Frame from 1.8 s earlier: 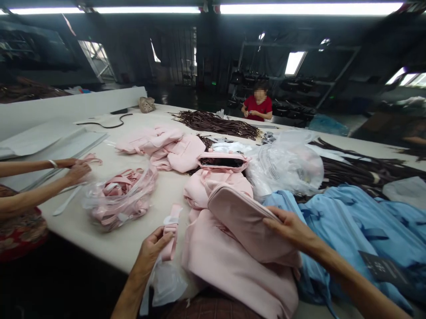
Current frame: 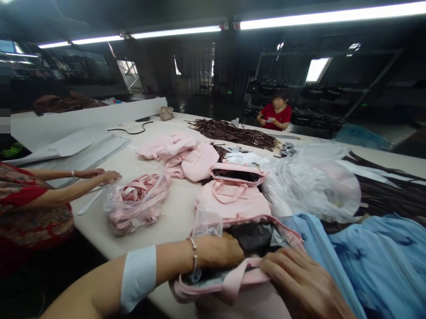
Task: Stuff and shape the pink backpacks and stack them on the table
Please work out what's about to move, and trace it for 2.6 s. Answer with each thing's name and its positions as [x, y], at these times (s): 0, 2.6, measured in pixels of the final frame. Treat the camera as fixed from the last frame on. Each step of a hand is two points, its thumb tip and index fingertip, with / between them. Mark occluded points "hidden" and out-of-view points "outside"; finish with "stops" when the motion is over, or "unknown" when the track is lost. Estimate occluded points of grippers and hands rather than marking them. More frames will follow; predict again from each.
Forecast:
pink backpack: [240, 266] [249, 152]
right hand: [278, 286]/[261, 277] [253, 175]/[249, 172]

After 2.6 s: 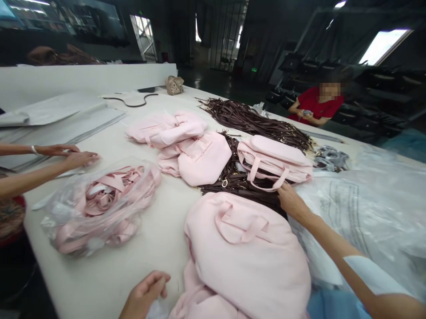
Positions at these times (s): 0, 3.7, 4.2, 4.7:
pink backpack: [246, 253] [262, 271] [250, 256] [251, 253]
small clear plastic bag: hidden [153, 284] outside outside

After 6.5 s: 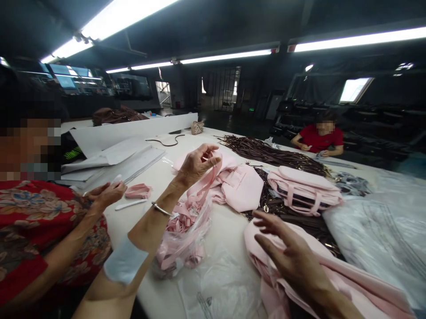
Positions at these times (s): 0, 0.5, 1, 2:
long pink strap: [203, 188] [333, 255] outside hidden
left hand: [221, 159]/[217, 150] [372, 193]/[332, 131] outside unknown
right hand: [258, 237]/[256, 216] [333, 188]/[306, 181] unknown

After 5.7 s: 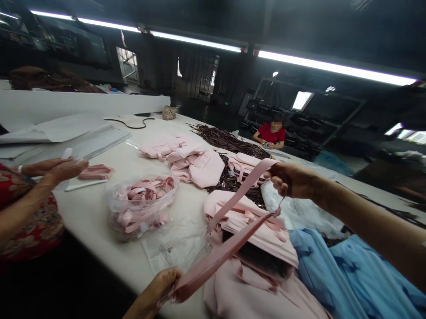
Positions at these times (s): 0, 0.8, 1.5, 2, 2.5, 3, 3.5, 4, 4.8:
long pink strap: [230, 244] [204, 208] [266, 187] [295, 189] [259, 221] [224, 236] [160, 258] [150, 260] [138, 271]
left hand: [179, 268]/[183, 278] [181, 230]/[185, 229] [224, 232]/[226, 248] [238, 233]/[243, 249] [201, 226]/[202, 219] [169, 238]/[161, 238] [110, 281]/[101, 288] [121, 285]/[115, 291] [85, 311]/[82, 318]
right hand: [263, 171]/[265, 176] [223, 193]/[247, 211] outside/[355, 80] unknown

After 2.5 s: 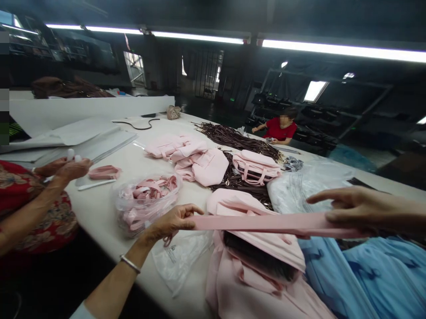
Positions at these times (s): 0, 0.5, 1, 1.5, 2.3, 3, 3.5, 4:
long pink strap: [260, 222] [224, 237] [162, 256] [152, 257] [143, 266] [134, 281] [144, 254] [186, 230]
left hand: [198, 226]/[201, 219] [169, 237]/[162, 237] [116, 276]/[109, 282] [127, 279]/[122, 285] [95, 301]/[93, 308] [116, 288]/[117, 296] [144, 273]/[141, 270] [184, 243]/[182, 234]
right hand: [319, 223]/[308, 216] [268, 243]/[276, 243] [197, 244]/[205, 244] [172, 226]/[169, 232] [182, 239]/[186, 241] [142, 278]/[137, 269] [142, 246]/[144, 243] [182, 228]/[188, 218]

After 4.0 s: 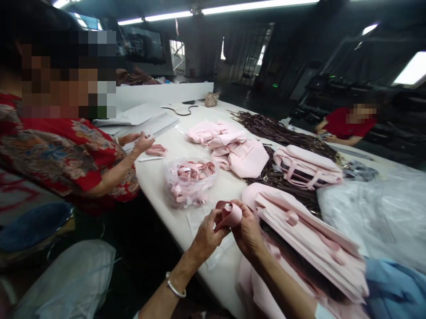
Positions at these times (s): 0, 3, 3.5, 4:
long pink strap: [230, 214] [199, 244] [187, 252] [176, 260]
left hand: [227, 225]/[224, 217] [196, 244]/[198, 258] unknown
right hand: [229, 212]/[232, 204] [233, 223]/[231, 227] [182, 171]/[182, 174] [215, 261]/[209, 256]

